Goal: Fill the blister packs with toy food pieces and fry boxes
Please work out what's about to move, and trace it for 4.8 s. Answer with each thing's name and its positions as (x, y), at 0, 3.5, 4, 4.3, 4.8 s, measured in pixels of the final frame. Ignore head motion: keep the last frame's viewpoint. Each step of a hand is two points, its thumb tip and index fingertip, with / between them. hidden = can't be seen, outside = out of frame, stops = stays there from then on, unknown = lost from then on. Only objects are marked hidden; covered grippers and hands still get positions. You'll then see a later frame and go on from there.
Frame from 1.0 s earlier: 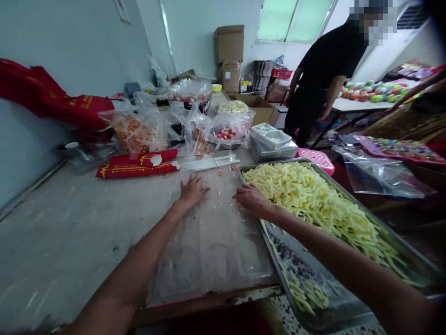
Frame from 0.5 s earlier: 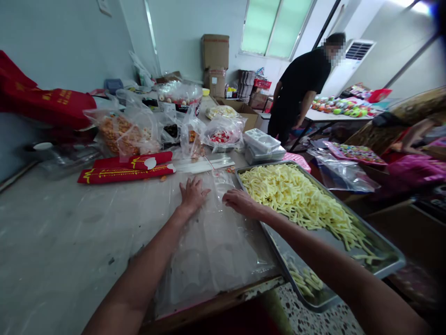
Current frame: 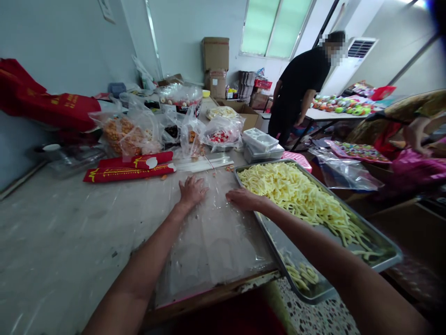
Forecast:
clear plastic blister pack: (220, 231) (229, 227) stops
handful of red and white toy pieces: hidden hidden (220, 147) (224, 166) (212, 187)
red and white toy piece: hidden hidden hidden (230, 145) (229, 173)
right hand: (234, 201)/(229, 202) (241, 120)/(243, 114) (236, 136)/(236, 139) (232, 142)/(235, 143) (230, 171)/(228, 169)

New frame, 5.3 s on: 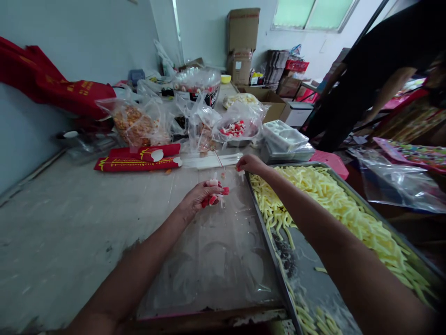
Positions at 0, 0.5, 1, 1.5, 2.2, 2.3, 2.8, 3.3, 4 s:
handful of red and white toy pieces: (215, 195) (204, 200) (205, 199) (184, 193) (207, 190) (208, 192) (205, 193) (187, 197) (177, 197)
red and white toy piece: hidden hidden (205, 180) (216, 171) stops
red and white toy piece: hidden hidden hidden hidden hidden hidden hidden (200, 184) (189, 185)
left hand: (224, 190)/(221, 187) (214, 193)/(212, 189) (218, 192)/(213, 191) (194, 187)/(192, 185) (218, 186)/(215, 183) (220, 188)/(216, 185) (215, 187)/(213, 184) (197, 185)/(196, 184) (184, 187)/(183, 182)
right hand: (241, 169)/(237, 169) (243, 174)/(238, 173) (203, 178)/(205, 178) (218, 182)/(211, 183) (234, 175)/(232, 171) (233, 172)/(233, 173) (243, 182)/(240, 184) (198, 185)/(202, 185) (187, 180)/(188, 180)

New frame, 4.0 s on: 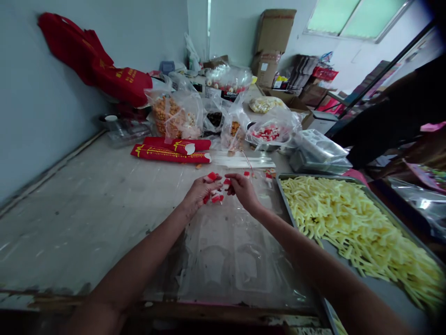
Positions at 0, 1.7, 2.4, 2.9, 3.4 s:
handful of red and white toy pieces: (216, 193) (185, 195) (174, 192) (173, 198) (150, 195)
red and white toy piece: hidden hidden hidden (175, 181) (176, 172)
left hand: (225, 184)/(221, 178) (192, 183)/(194, 182) (181, 183)/(187, 180) (181, 185)/(182, 184) (154, 180)/(156, 173)
right hand: (227, 177)/(225, 177) (220, 195)/(219, 192) (208, 179)/(198, 178) (174, 175)/(177, 176) (176, 168)/(177, 169)

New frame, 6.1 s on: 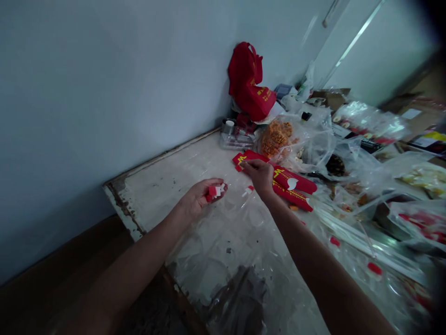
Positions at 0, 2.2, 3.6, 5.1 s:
handful of red and white toy pieces: (216, 192) (186, 170) (189, 166) (111, 189)
red and white toy piece: hidden (227, 158) hidden (215, 161)
left hand: (222, 182)/(223, 182) (189, 165)/(190, 159) (192, 157)/(193, 153) (116, 182)/(116, 170)
right hand: (241, 163)/(240, 164) (224, 152)/(227, 151) (199, 152)/(197, 152) unknown

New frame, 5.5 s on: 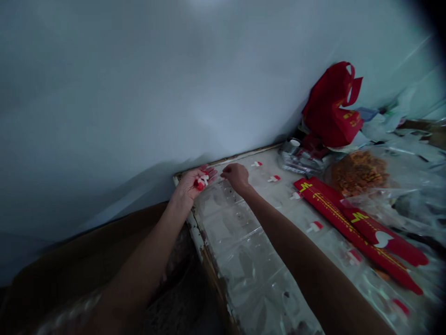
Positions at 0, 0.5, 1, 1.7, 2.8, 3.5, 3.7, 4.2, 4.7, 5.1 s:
handful of red and white toy pieces: (201, 181) (218, 185) hidden hidden hidden hidden hidden hidden hidden hidden
red and white toy piece: hidden (225, 175) (238, 196) stops
red and white toy piece: hidden hidden hidden (228, 200) hidden hidden hidden (290, 210) (259, 224) (263, 225)
red and white toy piece: hidden hidden hidden hidden (263, 217) (337, 259) (331, 259) (330, 268) (297, 267) (288, 263)
left hand: (206, 176)/(207, 166) (220, 172)/(225, 168) (216, 177)/(215, 177) (237, 206)/(231, 203) (258, 192)/(288, 210) (295, 239)/(298, 238) (293, 235)/(299, 238) (284, 214)/(287, 212) (256, 229)/(255, 228) (260, 232)/(260, 232)
right hand: (222, 173)/(223, 172) (225, 182)/(227, 178) (239, 192)/(245, 193) (248, 188)/(250, 195) (269, 224)/(267, 222) (347, 261)/(342, 259) (350, 261)/(348, 261) (346, 270)/(339, 270) (302, 270)/(297, 269) (292, 277)/(284, 270)

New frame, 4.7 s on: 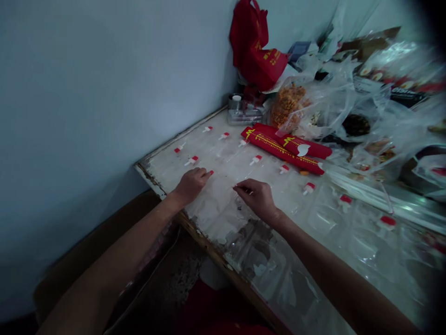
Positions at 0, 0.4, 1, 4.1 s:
left hand: (206, 176)/(208, 177) (211, 178)/(214, 179) (206, 171)/(207, 172) outside
right hand: (235, 187)/(235, 189) (234, 196)/(231, 194) (246, 194)/(244, 192) unknown

